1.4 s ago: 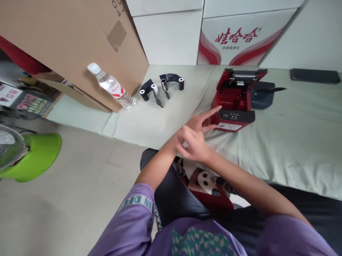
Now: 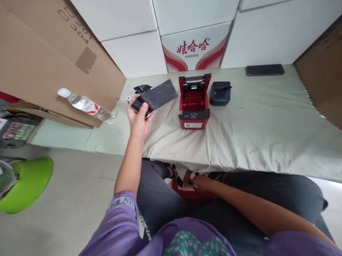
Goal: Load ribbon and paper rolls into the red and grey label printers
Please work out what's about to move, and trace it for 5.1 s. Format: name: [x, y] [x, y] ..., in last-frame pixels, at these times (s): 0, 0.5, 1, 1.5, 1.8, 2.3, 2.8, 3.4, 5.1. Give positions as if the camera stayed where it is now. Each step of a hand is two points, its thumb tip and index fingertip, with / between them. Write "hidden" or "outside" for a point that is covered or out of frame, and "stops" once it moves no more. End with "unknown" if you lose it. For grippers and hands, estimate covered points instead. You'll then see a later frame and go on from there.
red label printer: [194, 109] [194, 109] [194, 109] [194, 109] [194, 109] [195, 112] [193, 111] [193, 110] [191, 100]
black ribbon roll: [141, 106] [191, 100] [196, 102] [193, 110] [192, 106] hidden hidden hidden hidden
left hand: [148, 98]/[144, 97] [191, 106]/[194, 97] [191, 105]/[194, 104] [195, 111]/[197, 108] [190, 114]/[196, 112] [187, 115]/[193, 115] [189, 109]/[185, 96] [182, 107]/[185, 102] [185, 105]/[181, 94]

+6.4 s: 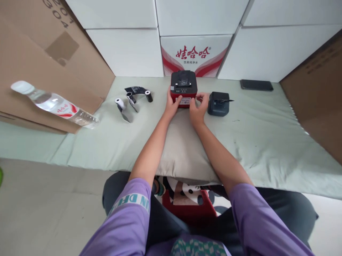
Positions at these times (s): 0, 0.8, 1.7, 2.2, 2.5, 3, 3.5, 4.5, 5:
small grey label printer: [219, 104] [218, 103] [217, 103] [216, 104] [216, 104] [216, 107] [206, 110] [192, 131] [193, 131]
right hand: [190, 99]/[194, 97] [207, 112]/[228, 104] [207, 113]/[224, 106] [207, 114]/[225, 105] [208, 114]/[225, 105] [206, 117]/[225, 105] [199, 122]/[218, 105] [186, 142]/[201, 124] [186, 144]/[199, 126]

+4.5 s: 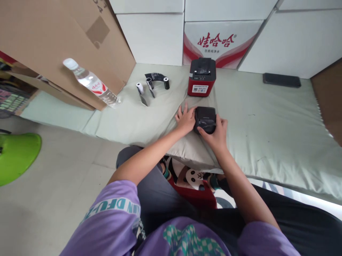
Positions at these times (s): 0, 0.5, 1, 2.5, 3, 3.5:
left hand: [194, 112]/[196, 108] [194, 114]/[196, 108] [195, 117]/[200, 103] [200, 106]/[199, 102] [200, 106]/[199, 102] [202, 113]/[205, 110]
right hand: [198, 129]/[215, 114] [197, 130]/[213, 115] [207, 140]/[220, 120] unknown

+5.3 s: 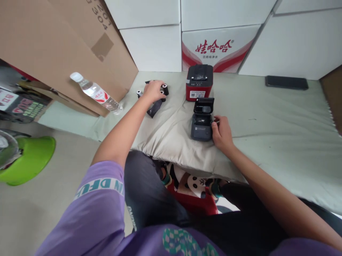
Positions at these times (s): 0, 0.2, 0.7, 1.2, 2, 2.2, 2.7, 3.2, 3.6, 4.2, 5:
black ribbon roll: [165, 90] [165, 90] [166, 90] [188, 85] [203, 113] [203, 115] [203, 118] [206, 120] hidden hidden hidden
right hand: [213, 123]/[212, 118] [212, 122]/[211, 118] [213, 122]/[210, 120] [218, 122]/[215, 121] [206, 119]/[204, 111] [206, 120]/[204, 115] [207, 121]/[203, 120] [214, 105]/[214, 103] [209, 113]/[205, 114] [206, 118]/[200, 113] [194, 122]/[217, 112]

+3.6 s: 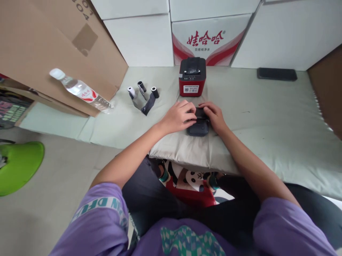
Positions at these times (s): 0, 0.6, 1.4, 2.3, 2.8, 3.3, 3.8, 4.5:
red label printer: [192, 78] [192, 78] [192, 78] [192, 78] [193, 77] [193, 76] [193, 79] [201, 114]
small grey label printer: [199, 122] [198, 122] [198, 114] [227, 89] stops
left hand: [195, 120]/[194, 121] [191, 118]/[195, 109] [179, 129]/[181, 129] [179, 97]/[180, 80] [178, 88]/[182, 78] [186, 92]/[182, 75] [184, 100]/[181, 73] [182, 133]/[186, 118]
right hand: [203, 107]/[199, 109] [201, 113]/[195, 108] [189, 118]/[211, 106] [196, 93]/[209, 74] [194, 94]/[207, 77] [192, 96]/[205, 77] [198, 96]/[208, 78] [209, 133]/[218, 120]

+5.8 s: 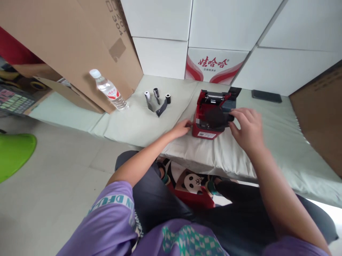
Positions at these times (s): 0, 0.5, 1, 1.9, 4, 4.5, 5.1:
black ribbon roll: [223, 117] [212, 140] [210, 144] [191, 126] [137, 73] [151, 89] hidden
left hand: [188, 129]/[192, 126] [208, 140]/[208, 133] [212, 147]/[211, 141] [193, 131]/[196, 125] [153, 75]/[146, 78] [153, 93]/[153, 88] unknown
right hand: [228, 123]/[224, 117] [214, 145]/[216, 138] [213, 148]/[212, 141] [201, 153]/[200, 146] [192, 158]/[193, 161] stops

